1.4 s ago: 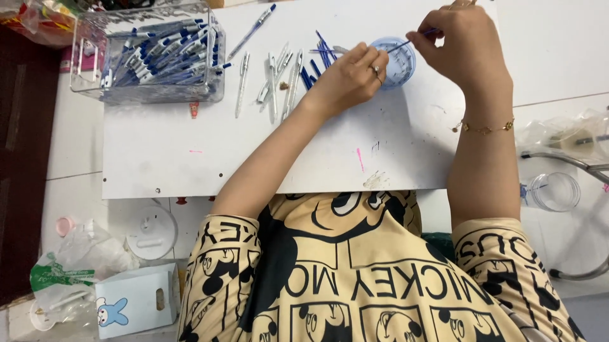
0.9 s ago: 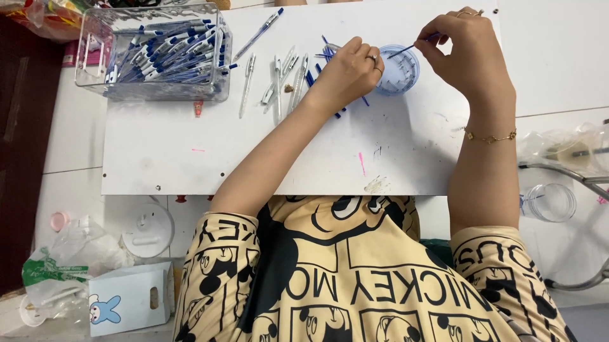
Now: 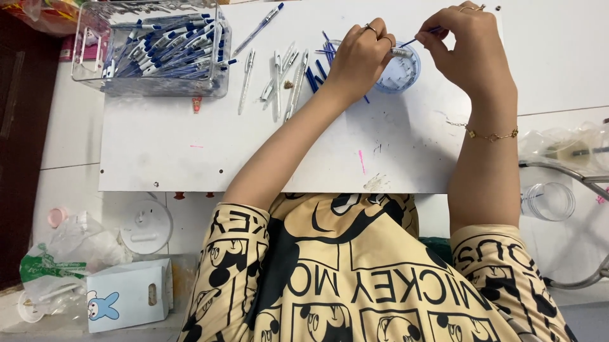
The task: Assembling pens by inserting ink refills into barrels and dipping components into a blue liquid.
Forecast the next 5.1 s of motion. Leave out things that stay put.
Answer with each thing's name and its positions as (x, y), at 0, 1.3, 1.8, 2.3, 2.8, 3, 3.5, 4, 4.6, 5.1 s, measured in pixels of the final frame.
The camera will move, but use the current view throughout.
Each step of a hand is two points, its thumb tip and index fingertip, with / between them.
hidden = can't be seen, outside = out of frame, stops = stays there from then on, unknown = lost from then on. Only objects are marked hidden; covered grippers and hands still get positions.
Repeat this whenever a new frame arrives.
clear pen barrel with white clip: (392, 50) (325, 48) (273, 41) hidden hidden hidden (260, 85) stops
thin blue ink refill: (409, 43) (401, 46) (345, 53) (342, 53) stops
short dark blue pen tube: (435, 30) (443, 29) (388, 55) hidden hidden hidden hidden hidden (325, 111) (322, 132)
left hand: (391, 50)/(389, 43) (350, 54)/(348, 33) (277, 42)/(274, 49) (273, 58)/(264, 65) (271, 62)/(262, 67) (272, 59)/(261, 64) (248, 31)/(245, 37) (187, 55)/(175, 50) (187, 59)/(185, 51) (191, 58)/(188, 47)
right hand: (422, 33)/(423, 35) (428, 31)/(430, 35) (363, 50)/(383, 60) (351, 65)/(369, 71) (423, 55)/(402, 36) (414, 63)/(389, 46) (399, 69)/(371, 55) (350, 92)/(324, 79) (340, 89)/(334, 72) (324, 134)/(329, 114)

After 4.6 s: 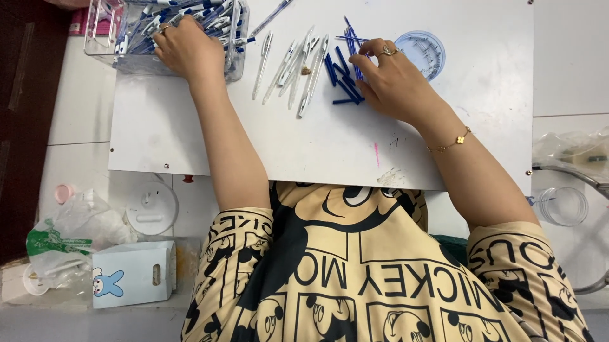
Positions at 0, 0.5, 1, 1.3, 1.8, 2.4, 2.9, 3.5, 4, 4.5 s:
short dark blue pen tube: (344, 101) (339, 122) (348, 94) (351, 90) stops
clear pen barrel with white clip: hidden hidden hidden (183, 9) (345, 35) (341, 18) (342, 18) (370, 40) (382, 48) (359, 33)
thin blue ink refill: hidden hidden hidden hidden hidden (396, 14) (408, 11) (450, 36) (446, 45) (442, 41)
short dark blue pen tube: hidden hidden hidden hidden hidden (435, 12) (458, 4) (492, 13) (474, 24) (480, 18)
left hand: (202, 39)/(200, 31) (206, 38)/(204, 27) (204, 37)/(200, 28) (170, 22)/(168, 15) (355, 26)/(363, 32) (330, 8)/(344, 7) (334, 11)/(345, 7) (361, 31)/(374, 29) (382, 37)/(386, 44) (353, 29)/(367, 20)
right hand: (360, 79)/(355, 60) (341, 124)/(347, 104) (340, 91)/(342, 82) (342, 89)/(345, 77) (391, 30)/(391, 57) outside/(444, 22) outside/(475, 11) outside/(511, 3) (491, 1)/(498, 30) outside/(503, 19)

